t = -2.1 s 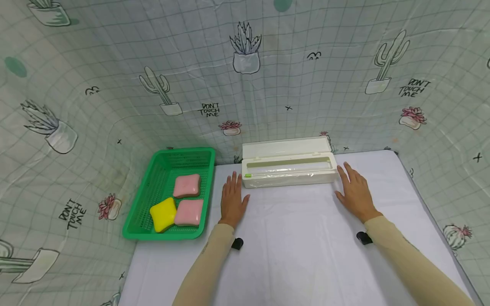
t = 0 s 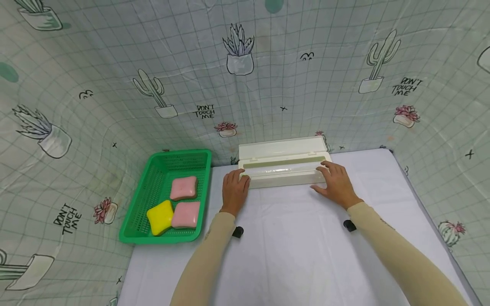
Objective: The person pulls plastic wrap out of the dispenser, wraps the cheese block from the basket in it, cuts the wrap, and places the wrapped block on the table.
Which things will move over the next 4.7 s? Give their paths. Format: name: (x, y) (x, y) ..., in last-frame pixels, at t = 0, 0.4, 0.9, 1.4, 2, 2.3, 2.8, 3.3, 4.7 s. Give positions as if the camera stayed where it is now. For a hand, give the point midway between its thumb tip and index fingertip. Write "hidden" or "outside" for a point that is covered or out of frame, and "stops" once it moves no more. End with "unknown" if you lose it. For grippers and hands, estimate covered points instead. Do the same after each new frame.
clear plastic wrap sheet: (285, 173) (284, 173) (284, 172) (286, 171) (287, 170) (285, 168) (285, 164) (286, 161) (285, 149)
left hand: (251, 178) (251, 176) (250, 175) (249, 175) (248, 172) (246, 170) (244, 165) (243, 158) (236, 138)
right hand: (317, 177) (319, 173) (323, 168) (327, 167) (328, 164) (329, 160) (330, 154) (331, 147) (333, 122)

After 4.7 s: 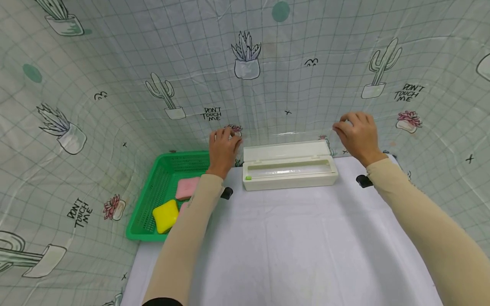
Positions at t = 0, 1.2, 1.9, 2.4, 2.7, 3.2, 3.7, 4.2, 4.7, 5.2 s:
clear plastic wrap sheet: (289, 151) (288, 143) (289, 139) (288, 135) (289, 132) (289, 129) (289, 126) (290, 131) (295, 184) (297, 218)
left hand: (242, 139) (240, 125) (238, 115) (236, 108) (235, 104) (233, 99) (231, 93) (231, 104) (243, 203) (257, 263)
right hand: (336, 126) (336, 109) (339, 99) (340, 91) (342, 86) (343, 80) (346, 73) (351, 83) (357, 191) (350, 262)

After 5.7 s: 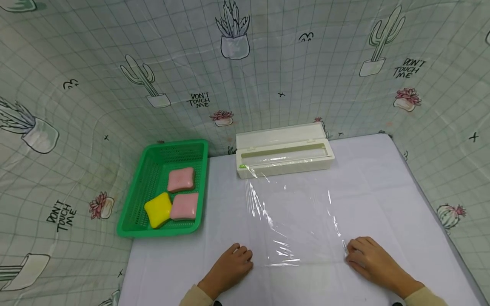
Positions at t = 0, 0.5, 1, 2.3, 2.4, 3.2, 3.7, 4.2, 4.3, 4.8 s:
left hand: (251, 262) (247, 265) (247, 266) (209, 209) (203, 206) (195, 202) (197, 205) (196, 204) (196, 203) (193, 198)

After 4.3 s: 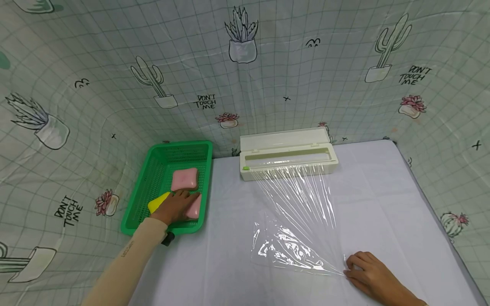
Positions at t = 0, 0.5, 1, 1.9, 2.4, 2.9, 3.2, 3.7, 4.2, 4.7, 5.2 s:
pink cheese block: (189, 207) (189, 203) (187, 199) (193, 193) (215, 198) (241, 203) (261, 217) (279, 225) (291, 232) (295, 238) (295, 240)
left hand: (199, 204) (197, 198) (193, 197) (197, 192) (220, 196) (246, 201) (265, 213) (283, 221) (295, 228) (300, 234) (301, 237)

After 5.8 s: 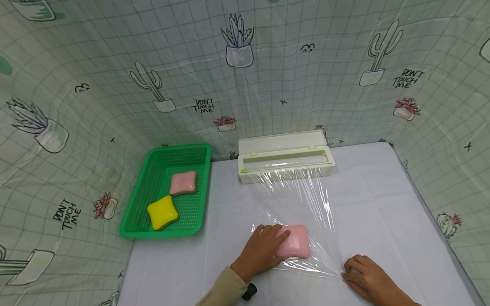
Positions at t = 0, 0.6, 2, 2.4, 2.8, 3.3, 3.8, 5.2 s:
clear plastic wrap sheet: (295, 221) (294, 222) (293, 214) (293, 213) (292, 212) (291, 212) (291, 212) (289, 200)
pink cheese block: (292, 241) (291, 238) (291, 238) (291, 238) (291, 238) (290, 236) (291, 235) (285, 217)
left hand: (286, 244) (257, 261) (255, 243) (257, 242) (280, 243) (284, 241) (285, 240) (283, 213)
right hand: (343, 276) (344, 276) (337, 242) (340, 237) (310, 244) (299, 240) (300, 236) (292, 216)

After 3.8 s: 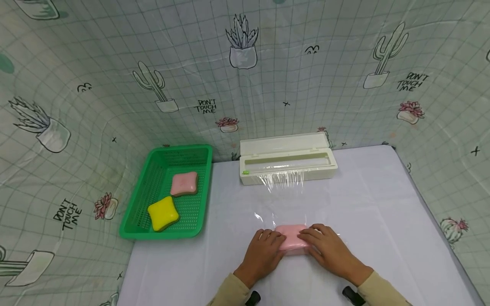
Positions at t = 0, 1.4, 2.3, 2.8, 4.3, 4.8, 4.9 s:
clear plastic wrap sheet: (292, 214) (291, 202) (291, 199) stops
pink cheese block: (292, 238) (287, 220) (285, 211) (286, 208) (284, 201) stops
left hand: (286, 242) (284, 215) (285, 209) (284, 209) (281, 201) (257, 181) (251, 176)
right hand: (302, 239) (294, 218) (291, 209) (291, 206) (290, 198) stops

